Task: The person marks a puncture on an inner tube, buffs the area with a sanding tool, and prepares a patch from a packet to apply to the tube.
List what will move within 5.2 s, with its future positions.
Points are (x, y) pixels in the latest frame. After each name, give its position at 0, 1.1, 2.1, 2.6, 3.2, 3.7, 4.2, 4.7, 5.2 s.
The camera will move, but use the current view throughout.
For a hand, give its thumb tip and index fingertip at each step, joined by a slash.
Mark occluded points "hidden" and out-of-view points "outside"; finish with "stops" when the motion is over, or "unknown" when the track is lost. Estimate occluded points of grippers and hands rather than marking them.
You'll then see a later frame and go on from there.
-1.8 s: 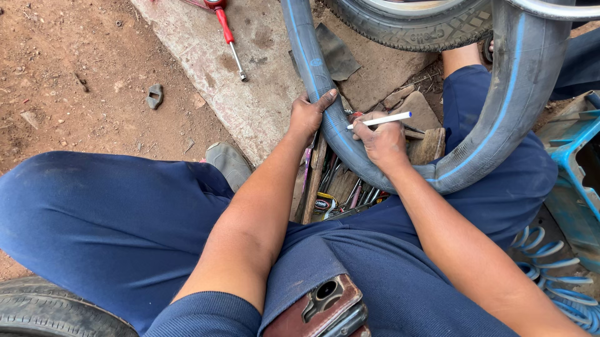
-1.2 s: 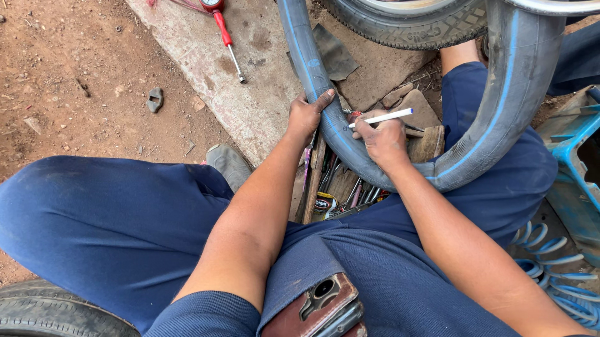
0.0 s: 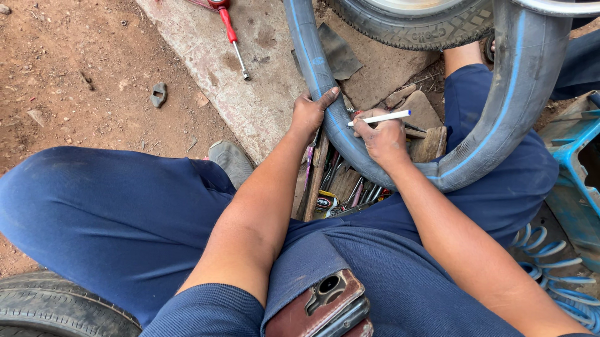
grey inner tube with blue stripe: (375, 170) (373, 171) (384, 169) (399, 158) (402, 151) (394, 149) (394, 137) (407, 144) (405, 147)
white pen with blue end: (382, 118) (384, 117) (330, 191) hidden hidden hidden hidden hidden hidden
left hand: (336, 91)/(330, 91) (335, 90)/(328, 90) (330, 88)/(325, 92) (337, 78)/(320, 87) (341, 70)/(327, 80) (344, 65)/(313, 71) (331, 46)/(295, 44) (360, 44)/(354, 48) (384, 16)/(381, 25)
right hand: (354, 121)/(357, 121) (360, 122)/(361, 124) (337, 205)/(340, 199) (361, 159)/(363, 152) (357, 160)/(362, 143) (388, 207)/(378, 174) (437, 181)/(421, 181) (430, 196)/(413, 186) (398, 185)/(385, 162)

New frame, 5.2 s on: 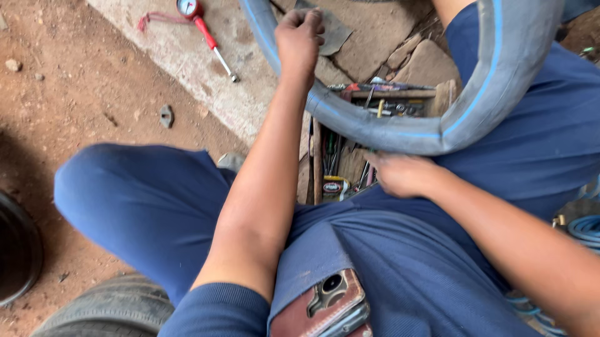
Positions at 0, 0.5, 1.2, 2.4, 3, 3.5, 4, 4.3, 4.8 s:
grey inner tube with blue stripe: (380, 134) (380, 134) (395, 128) (407, 129) stops
left hand: (317, 10)/(321, 19) (333, 52)/(327, 63) (370, 100)/(362, 78) (393, 111)/(391, 107) (397, 109)/(394, 101) stops
right hand: (383, 173)/(368, 151) (351, 149)/(352, 144) (365, 138)/(366, 137) (401, 72)/(403, 69) (394, 76)/(398, 68) (385, 76)/(394, 61) (391, 77)/(396, 63) (395, 78)/(391, 64) (393, 71)/(387, 55)

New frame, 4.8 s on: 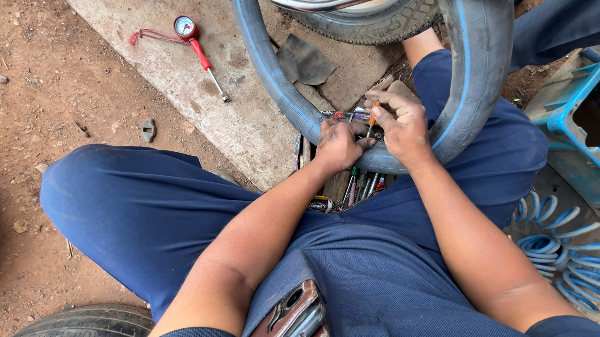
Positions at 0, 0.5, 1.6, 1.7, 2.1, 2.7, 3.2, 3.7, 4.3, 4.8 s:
orange-handled valve tool: (372, 119) (369, 118) (369, 113) (372, 112) (373, 116) (372, 107) (373, 107) (373, 102) stops
left hand: (373, 142)/(370, 136) (370, 142)/(367, 129) (379, 135)/(363, 116) (379, 138)/(361, 114) (373, 140)/(366, 124) (370, 131)/(364, 128) stops
right hand: (372, 109)/(368, 95) (369, 109)/(365, 97) (366, 110)/(367, 97) (363, 109)/(369, 98) (368, 105)/(371, 94) (366, 102)/(369, 91) (368, 99)/(369, 84) (366, 101)/(369, 82) (370, 104)/(373, 80) (368, 106)/(375, 83)

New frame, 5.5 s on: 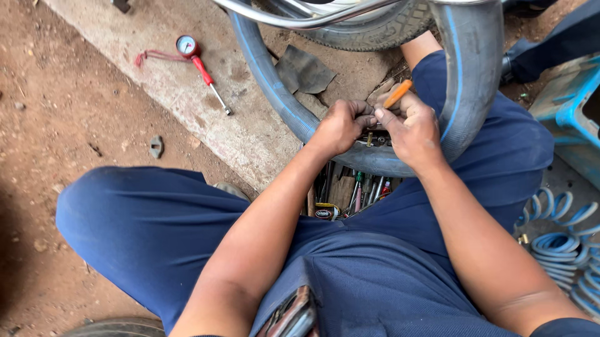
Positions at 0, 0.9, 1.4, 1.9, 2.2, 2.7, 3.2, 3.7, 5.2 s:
grey inner tube with blue stripe: (375, 160) (375, 160) (360, 128) (341, 141) (339, 148) (342, 125) (342, 165) (302, 118) (283, 125)
orange-handled valve tool: (394, 96) (503, 325) hidden hidden hidden hidden hidden hidden hidden
left hand: (375, 119)/(373, 117) (358, 84)/(351, 95) (324, 64)/(317, 73) (289, 89)/(271, 96) (286, 105)/(271, 123) (269, 98)/(267, 110) (271, 201)/(281, 218) (219, 89)/(221, 78) (245, 123)/(254, 119)
right hand: (375, 110)/(378, 98) (480, 288)/(487, 300) (482, 259)/(495, 269) (524, 116)/(568, 90) (401, 77)/(455, 26) outside outside (322, 138)/(292, 57) (330, 127)/(312, 109)

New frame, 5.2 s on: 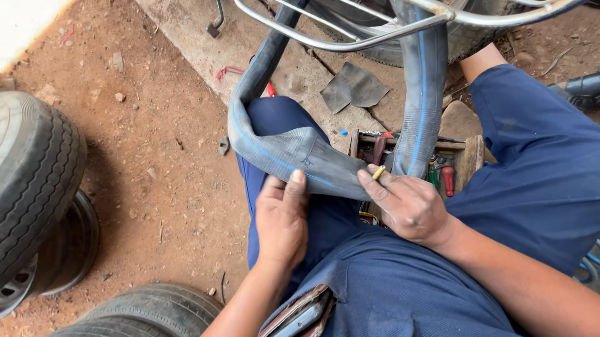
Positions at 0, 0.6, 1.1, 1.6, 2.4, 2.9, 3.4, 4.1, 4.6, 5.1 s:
grey inner tube with blue stripe: (333, 175) (334, 173) (320, 162) (344, 159) (329, 159) (317, 164) (349, 163) (398, 161) (408, 156) hidden
left hand: (292, 171)/(304, 167) (307, 169)/(323, 170) (329, 186)/(310, 169) (345, 179)/(341, 169) (311, 150)/(305, 136) (322, 150)/(316, 143) unknown
right hand: (376, 191)/(358, 172) (330, 121)/(348, 142) (311, 125)/(297, 125) (354, 124)/(339, 116) (429, 178)/(432, 164) (429, 178)/(433, 164) (443, 177)/(452, 169) (463, 188)/(468, 187) (450, 205)/(455, 201) (453, 222)/(456, 218)

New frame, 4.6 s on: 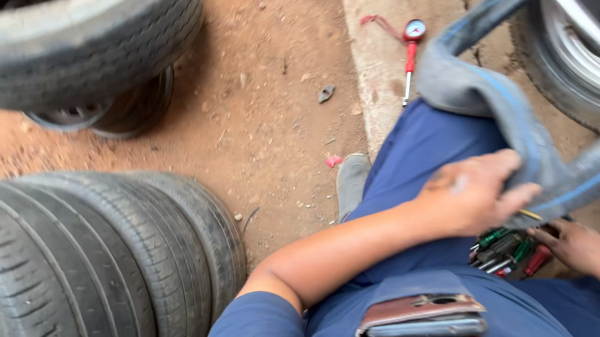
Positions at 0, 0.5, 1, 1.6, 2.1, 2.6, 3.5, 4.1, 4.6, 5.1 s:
grey inner tube with blue stripe: (530, 173) hidden hidden (458, 110) (474, 104) (505, 82) (499, 68) (509, 68) (495, 72) (505, 70)
left hand: (537, 194)/(506, 180) (507, 190)/(492, 163) (313, 204)/(307, 192) (442, 132)/(425, 114) (460, 88)/(450, 97) (474, 62)/(468, 58) (474, 61)/(462, 58) (476, 61)/(465, 55) (464, 71)/(457, 59) (476, 64)/(467, 55)
right hand: (523, 229)/(530, 225) (516, 247)/(520, 242) (520, 223)/(527, 216) (566, 188)/(540, 174) outside (586, 180)/(598, 162) (589, 191)/(597, 178) (482, 236)/(476, 227) (489, 236)/(485, 233) (516, 250)/(506, 233)

